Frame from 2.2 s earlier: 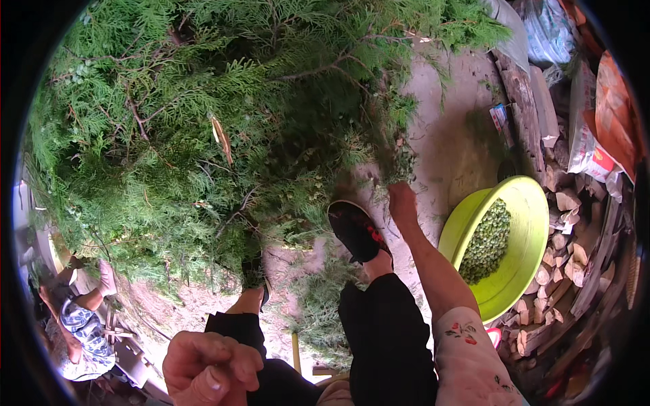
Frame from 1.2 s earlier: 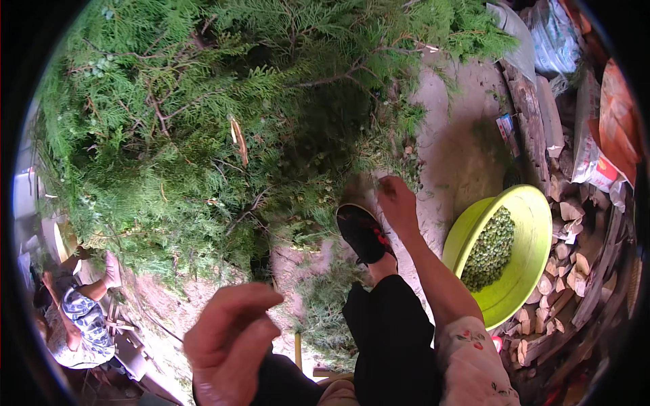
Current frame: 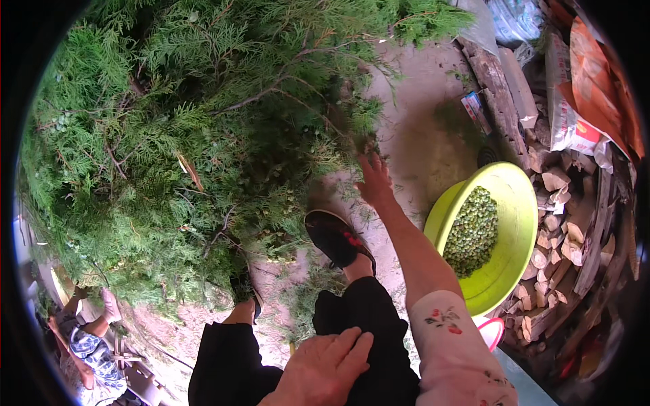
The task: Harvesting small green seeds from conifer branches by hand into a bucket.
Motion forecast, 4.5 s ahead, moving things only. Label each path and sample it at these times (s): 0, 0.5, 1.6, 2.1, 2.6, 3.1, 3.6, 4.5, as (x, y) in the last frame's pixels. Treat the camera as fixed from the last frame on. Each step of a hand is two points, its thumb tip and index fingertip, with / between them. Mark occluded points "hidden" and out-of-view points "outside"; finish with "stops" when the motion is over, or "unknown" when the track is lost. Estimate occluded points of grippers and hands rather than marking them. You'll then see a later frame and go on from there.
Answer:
dark green conifer sprig: hidden hidden hidden (316, 153) (326, 197) (328, 202) stops
left hand: (355, 370)/(365, 337) (349, 373)/(358, 345) (335, 370)/(343, 339) (331, 369)/(339, 339) (328, 372)/(333, 343) (324, 369)/(329, 339) (331, 369)/(328, 338) (328, 373)/(328, 344)
right hand: (358, 183)/(363, 158) (395, 278)/(394, 266) (328, 173)/(316, 153) (328, 177)/(324, 162) (349, 216)/(347, 197) (340, 182)/(338, 162) (332, 176)/(328, 155) (346, 131)/(348, 109)

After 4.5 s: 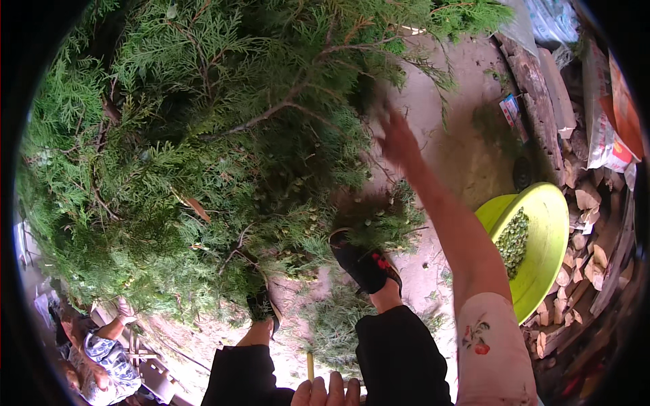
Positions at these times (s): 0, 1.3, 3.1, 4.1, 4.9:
leafy conifer sprig with seeds: hidden (336, 189) (349, 345) outside outside
left hand: outside/(351, 386) outside/(347, 387) (302, 402)/outside outside outside
right hand: (376, 136)/(379, 112) (350, 197)/(342, 185) (381, 344)/(370, 324) outside outside

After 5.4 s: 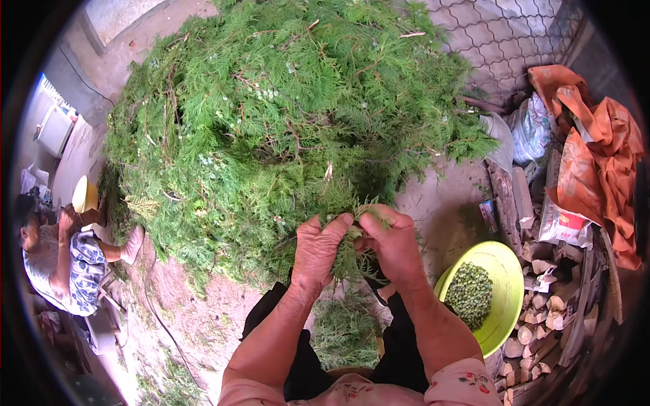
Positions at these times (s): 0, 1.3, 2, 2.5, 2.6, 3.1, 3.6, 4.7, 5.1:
leafy conifer sprig with seeds: (348, 233) (346, 223) (342, 228) (338, 221) (338, 221) (332, 208) (325, 218) (335, 214) (338, 213)
handful of green seeds: hidden hidden (367, 208) (381, 214) (380, 221) hidden hidden hidden hidden
left hand: (349, 217)/(352, 214) (351, 234)/(347, 225) (347, 217)/(349, 211) (346, 217)/(342, 207) (344, 214)/(341, 205) (349, 219)/(347, 203) (326, 211)/(335, 192) (357, 222)/(354, 208) (355, 222)/(349, 212)
right hand: (363, 218)/(357, 217) (350, 234)/(351, 219) (373, 206)/(367, 199) (388, 197)/(382, 186) (383, 201)/(377, 191) (349, 229)/(354, 220) (357, 222)/(353, 212) (369, 207)/(369, 194) (365, 211)/(361, 210)

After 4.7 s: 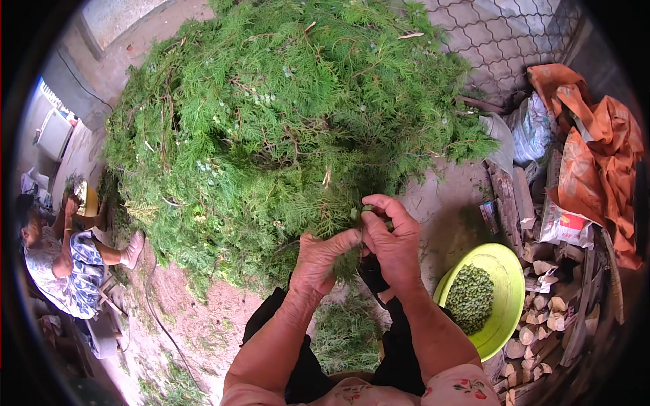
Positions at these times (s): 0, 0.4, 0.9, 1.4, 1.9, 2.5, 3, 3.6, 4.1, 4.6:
leafy conifer sprig with seeds: (333, 221) (336, 221) (337, 208) (325, 221) (323, 204) (324, 212) (332, 209) (265, 225) hidden hidden
left hand: (356, 230)/(353, 215) (353, 229)/(348, 220) (347, 230)/(348, 223) (352, 234)/(347, 225) (330, 216)/(333, 218) (329, 215)/(332, 213) (349, 234)/(342, 222) (295, 250)/(291, 247) outside (185, 312)/(176, 300)
right hand: (368, 214)/(367, 201) (363, 218)/(360, 217) (374, 219)/(365, 218) (355, 224)/(357, 219) (388, 203)/(385, 205) (348, 237)/(353, 226) (369, 223)/(361, 223) (493, 297)/(498, 293) (470, 312)/(470, 312) (405, 310)/(406, 306)

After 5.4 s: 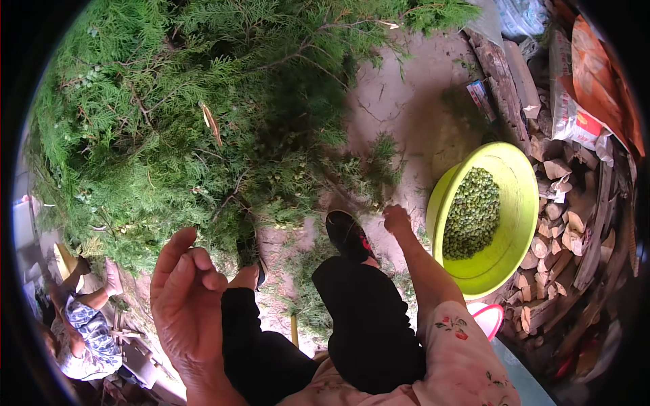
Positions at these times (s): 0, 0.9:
left hand: (184, 260)/(187, 230) (188, 279)/(192, 240)

